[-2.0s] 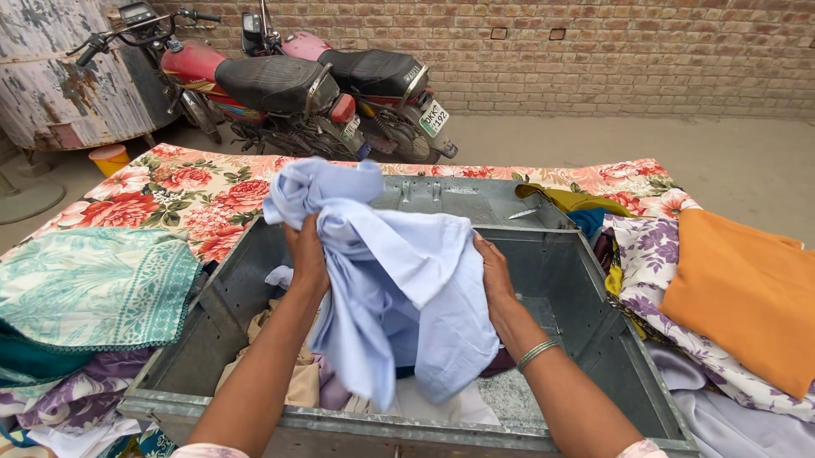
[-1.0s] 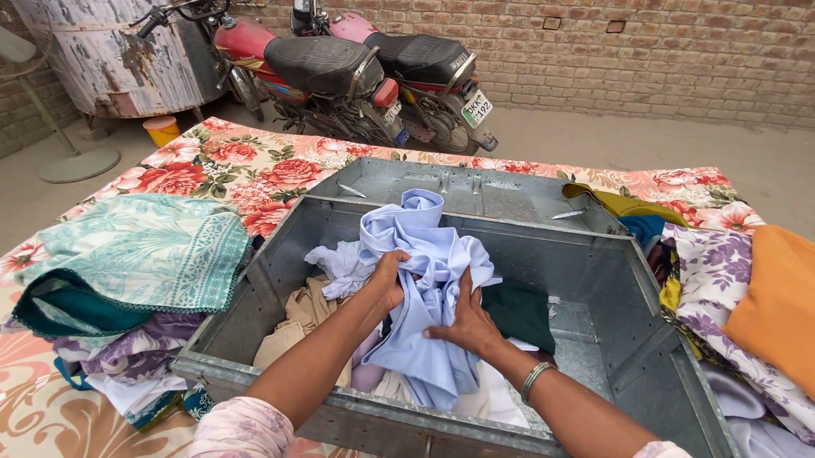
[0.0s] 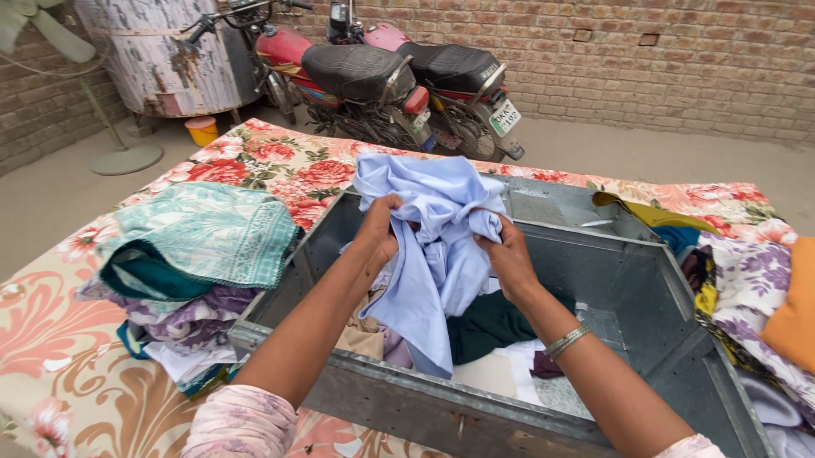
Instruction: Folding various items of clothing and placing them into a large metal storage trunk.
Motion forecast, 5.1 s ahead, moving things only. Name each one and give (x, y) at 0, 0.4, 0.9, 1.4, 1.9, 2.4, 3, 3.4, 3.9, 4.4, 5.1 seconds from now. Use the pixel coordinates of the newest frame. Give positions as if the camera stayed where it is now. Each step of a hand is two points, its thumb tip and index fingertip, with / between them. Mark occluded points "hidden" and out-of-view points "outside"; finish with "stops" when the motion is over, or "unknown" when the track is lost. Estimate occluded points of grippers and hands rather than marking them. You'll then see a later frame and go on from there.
light blue shirt: (427, 242) (280, 128) (217, 232) (213, 248) (218, 263) (215, 258) (199, 254) (198, 251) (179, 254) stops
left hand: (403, 202)/(406, 203) (236, 89)/(241, 91) (174, 234)/(164, 249) (216, 252)/(207, 215) (221, 274)/(201, 237) (218, 274)/(204, 236) (161, 256)/(180, 216) (172, 220)/(206, 191) (355, 255)/(381, 242) (382, 282)/(400, 269) (354, 321)/(362, 314)
right hand: (474, 238)/(470, 215) (337, 134)/(334, 100) (223, 253)/(229, 184) (219, 291)/(216, 221) (227, 309)/(222, 235) (230, 315)/(219, 234) (231, 286)/(210, 219) (287, 261)/(277, 235) (390, 260)/(379, 251) (420, 290)/(407, 279) (399, 319)/(387, 307)

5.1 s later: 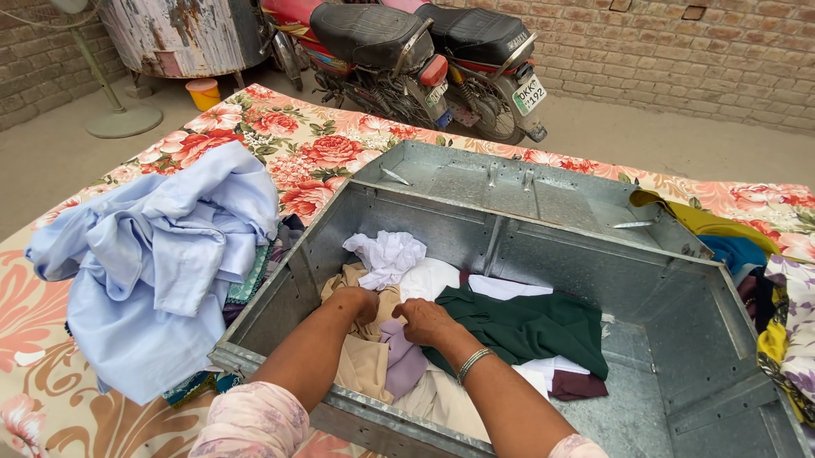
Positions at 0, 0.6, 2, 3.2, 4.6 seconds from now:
cream beige garment: (363, 363) (367, 342) (451, 314) (466, 316) (478, 315)
left hand: (359, 322)/(368, 314) (363, 324)/(376, 321) (467, 232)/(478, 234) (448, 217)/(451, 219) (443, 248)/(441, 241)
right hand: (409, 327)/(396, 313) (383, 332)/(380, 321) (506, 252)/(522, 240) (521, 261)/(519, 257) (531, 252)/(541, 249)

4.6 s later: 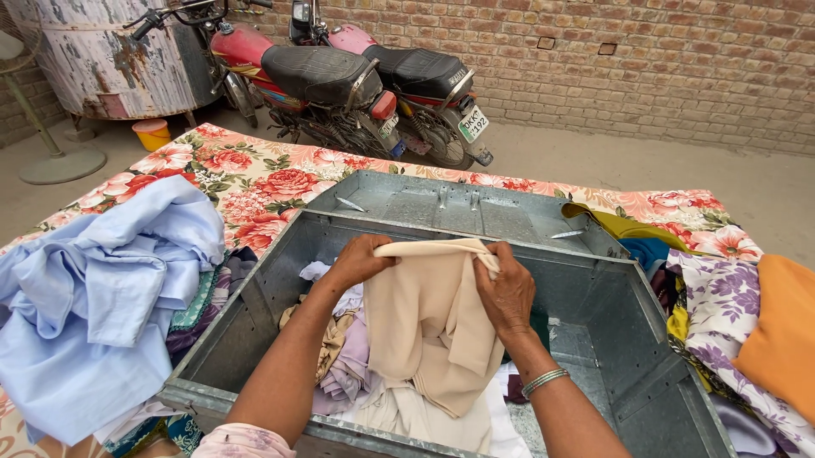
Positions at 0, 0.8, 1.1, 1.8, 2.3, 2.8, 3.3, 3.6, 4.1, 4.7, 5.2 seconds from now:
cream beige garment: (430, 321) (429, 331) (430, 337) (441, 311) (430, 325) (426, 321) (435, 330) (447, 344) (443, 347) (426, 324) (407, 300)
left hand: (397, 262)/(395, 256) (411, 253)/(417, 254) (416, 266)/(430, 264) (392, 261)/(394, 255) (417, 264)/(425, 246) (410, 228)/(413, 233) (329, 204)/(336, 200) (442, 279)/(442, 269) (442, 284)/(442, 270) (413, 235)/(414, 236) (342, 193)/(349, 198)
right hand: (475, 259)/(483, 255) (451, 288)/(448, 269) (433, 278)/(435, 276) (525, 236)/(521, 239) (469, 250)/(470, 250) (439, 266)/(442, 263) (442, 273)/(447, 282) (447, 264)/(447, 269) (437, 276)/(444, 264) (454, 289)/(458, 275) (479, 285)/(479, 277)

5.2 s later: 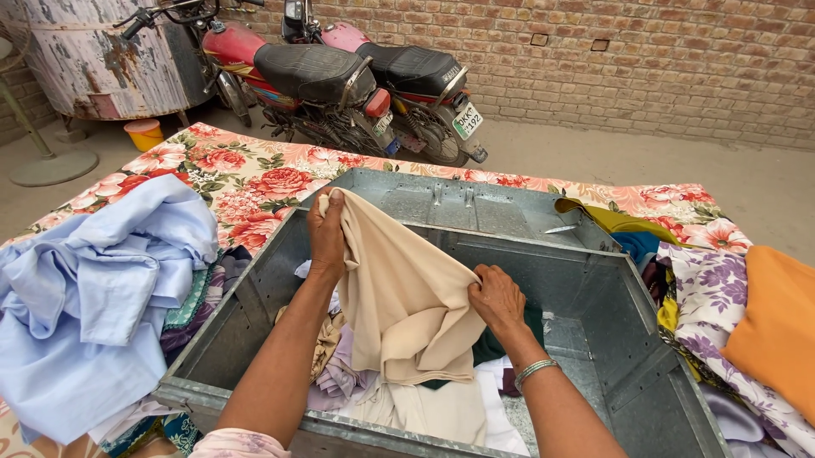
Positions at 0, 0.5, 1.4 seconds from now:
cream beige garment: (405, 299) (388, 305) (418, 315)
left hand: (339, 193)/(346, 198) (335, 191)/(343, 200) (433, 262)/(424, 230)
right hand: (476, 284)/(476, 275) (422, 349)/(421, 344) (445, 261)/(455, 245)

